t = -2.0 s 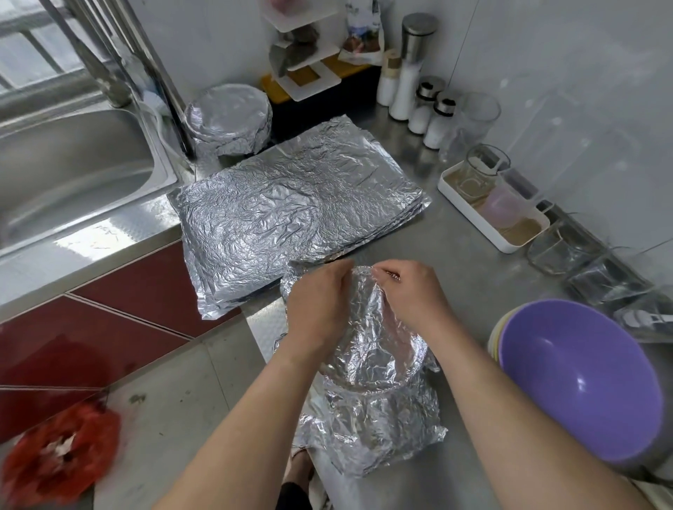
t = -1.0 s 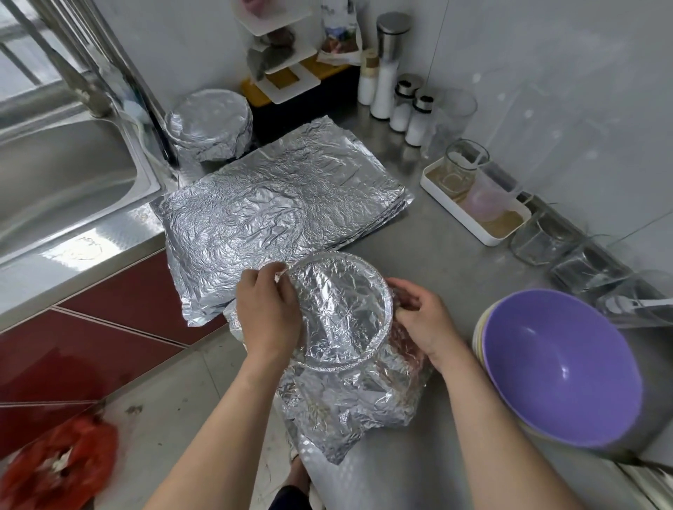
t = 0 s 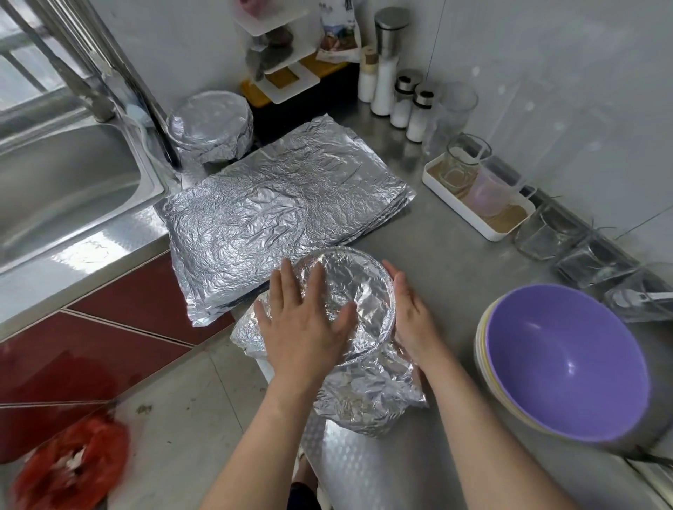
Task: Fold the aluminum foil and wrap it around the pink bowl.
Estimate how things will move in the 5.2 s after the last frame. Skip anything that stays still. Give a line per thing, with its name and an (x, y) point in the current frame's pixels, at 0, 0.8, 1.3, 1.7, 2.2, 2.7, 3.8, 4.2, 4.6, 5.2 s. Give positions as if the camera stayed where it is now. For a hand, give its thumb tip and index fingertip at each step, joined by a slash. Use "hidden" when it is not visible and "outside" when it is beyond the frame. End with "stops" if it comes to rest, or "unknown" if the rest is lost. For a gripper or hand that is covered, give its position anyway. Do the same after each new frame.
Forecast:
foil-covered pink bowl: (339, 308) (340, 309) (337, 308) (331, 301) (335, 297) (332, 293) (344, 312) (344, 318) (330, 312) (330, 310)
left hand: (351, 297)/(319, 261) (354, 299)/(320, 264) (338, 299)/(321, 268) (377, 318)/(363, 273) (386, 325)/(371, 287) (386, 314)/(371, 281) (317, 250)/(326, 261) (299, 272)/(309, 285) (270, 277)/(283, 297) (273, 281)/(269, 265)
right hand: (399, 274)/(383, 260) (396, 275)/(380, 260) (373, 265)/(369, 252) (372, 253)/(365, 242) (399, 313)/(382, 286) (380, 307)/(374, 286) (387, 277)/(381, 266) (389, 274)/(376, 265) (381, 320)/(371, 286) (380, 267)/(377, 255)

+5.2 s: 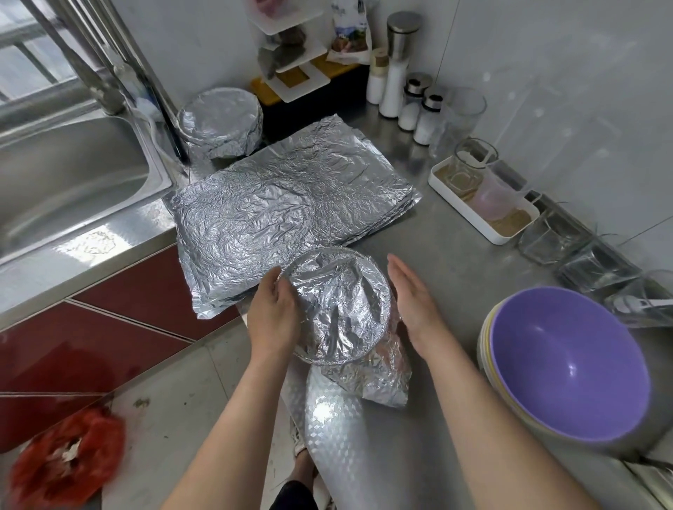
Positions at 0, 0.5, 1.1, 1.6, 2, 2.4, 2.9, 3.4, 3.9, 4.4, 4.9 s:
foil-covered pink bowl: (335, 307) (336, 309) (338, 310) (339, 314) (339, 315) (339, 316) (339, 308) (341, 303) (341, 302) (344, 302) (349, 302)
left hand: (281, 276)/(277, 260) (279, 280)/(293, 282) (292, 260)/(301, 284) (316, 252)/(321, 278) (334, 248)/(340, 245) (332, 252)/(339, 253) (301, 260)/(305, 255) (283, 270)/(292, 292) (281, 275)/(296, 297) (285, 276)/(295, 269) (292, 267)/(292, 257)
right hand: (387, 266)/(383, 254) (376, 261)/(364, 280) (368, 249)/(367, 259) (357, 252)/(356, 252) (346, 251)/(341, 244) (344, 252)/(339, 247) (383, 254)/(374, 243) (394, 309)/(388, 270) (398, 287)/(390, 279) (407, 288)/(410, 271) (395, 254)/(398, 244)

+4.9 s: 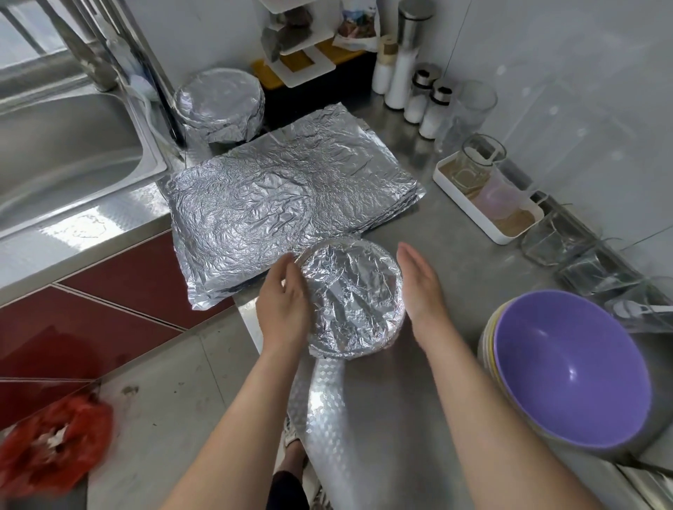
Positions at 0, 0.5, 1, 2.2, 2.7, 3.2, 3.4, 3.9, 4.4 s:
left hand: (292, 260)/(292, 249) (302, 250)/(312, 241) (291, 269)/(299, 260) (269, 249)/(299, 262) (283, 249)/(300, 254) (308, 256)/(309, 244) (309, 249)/(311, 239) (295, 255)/(297, 245) (291, 265)/(298, 266)
right hand: (398, 251)/(400, 240) (406, 275)/(388, 294) (377, 240)/(384, 271) (389, 256)/(377, 255) (389, 243)/(370, 247) (373, 245)/(364, 239) (374, 250)/(365, 242) (374, 245)/(369, 248) (383, 261)/(373, 267)

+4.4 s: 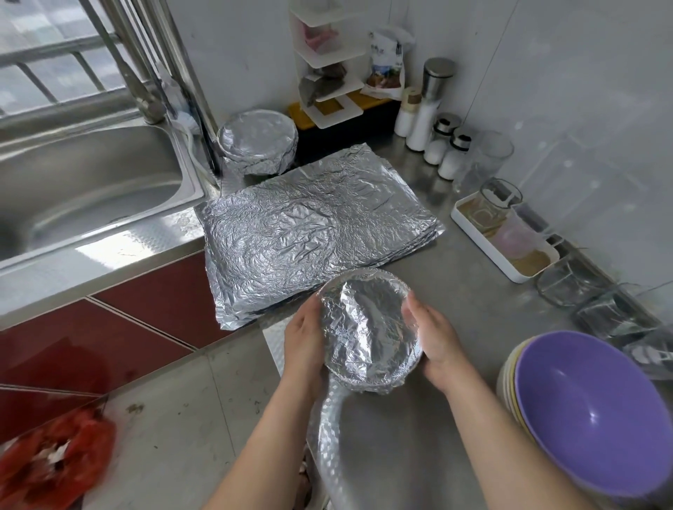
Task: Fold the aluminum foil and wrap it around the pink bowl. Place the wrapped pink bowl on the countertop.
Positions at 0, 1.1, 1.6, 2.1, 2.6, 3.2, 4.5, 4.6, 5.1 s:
foil-covered pink bowl: (368, 329) (405, 272) (419, 239) (402, 215) (373, 171) (369, 148) (373, 142) stops
stack of aluminum foil sheets: (316, 231) (316, 231) (309, 232) (345, 286) (350, 291) (350, 291) (350, 291) (350, 291) (341, 276)
single aluminum foil sheet: (316, 228) (316, 228) (309, 229) (345, 283) (350, 288) (350, 288) (350, 288) (350, 288) (341, 273)
left hand: (321, 292)/(324, 293) (326, 264)/(329, 250) (317, 278)/(319, 267) (363, 314)/(349, 283) (331, 162)/(338, 170) (333, 143)/(326, 146) (359, 271)/(371, 257) (359, 295)/(365, 276) (325, 348)/(337, 322)
right hand: (406, 293)/(395, 299) (442, 261)/(420, 269) (453, 240)/(454, 243) (431, 210)/(430, 220) (398, 159)/(394, 172) (400, 133)/(388, 148) (392, 235)/(400, 208) (397, 258)/(411, 229) (425, 341)/(427, 294)

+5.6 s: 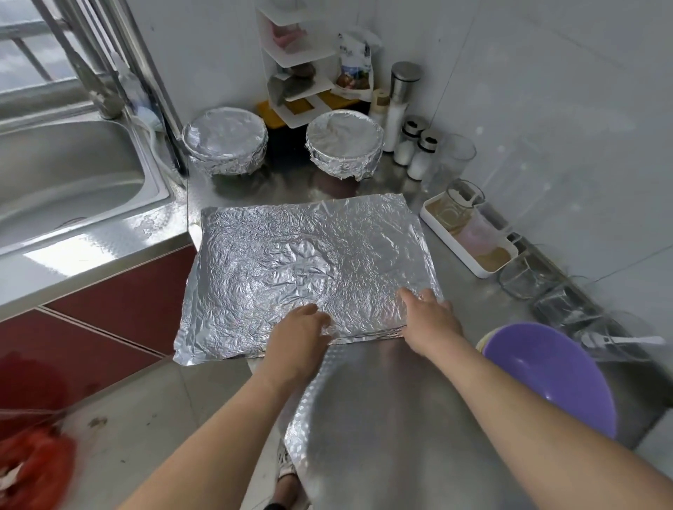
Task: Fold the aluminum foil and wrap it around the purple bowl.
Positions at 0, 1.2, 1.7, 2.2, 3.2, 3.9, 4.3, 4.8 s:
stack of aluminum foil sheets: (313, 273) (319, 297) stops
single aluminum foil sheet: (313, 270) (277, 260) (297, 105) (252, 152) (263, 38) (313, 271) (317, 259) (315, 259)
left hand: (335, 330)/(333, 316) (341, 252)/(341, 249) (198, 122)/(196, 109) (157, 180)/(165, 152) (66, 73)/(31, 20) (222, 337)/(237, 320) (239, 317)/(239, 315) (244, 303)/(227, 320)
right hand: (413, 320)/(400, 288) (385, 247)/(403, 173) (441, 145)/(439, 102) (380, 161)/(397, 133) (402, 75)/(399, 55) (383, 319)/(376, 319) (376, 316)/(379, 316) (381, 297)/(391, 308)

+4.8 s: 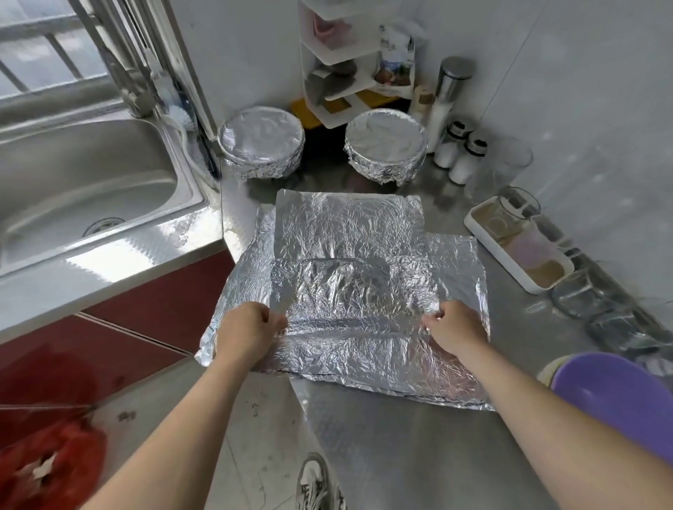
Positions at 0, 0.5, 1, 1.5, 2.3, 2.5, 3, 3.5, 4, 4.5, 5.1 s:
purple plastic bowl: (618, 408) (618, 408) (618, 408) (618, 408) (618, 408) (618, 408) (618, 408) (618, 408) (618, 408) (618, 408) (650, 446)
left hand: (283, 317)/(268, 335) (284, 320)/(265, 334) (371, 311)/(359, 273) (373, 317)/(352, 278) (352, 313)/(353, 287) (358, 315)/(363, 298) (351, 313)/(357, 295) (279, 308)/(282, 295) (323, 320)/(327, 299) (355, 326)/(369, 311) (549, 389)/(541, 379)
right hand: (427, 314)/(438, 326) (427, 318)/(437, 327) (420, 312)/(440, 328) (385, 304)/(374, 302) (410, 303)/(396, 300) (410, 302)/(396, 300) (444, 320)/(434, 309) (448, 320)/(437, 308) (371, 322)/(362, 317) (436, 310)/(426, 306) (584, 372)/(556, 344)

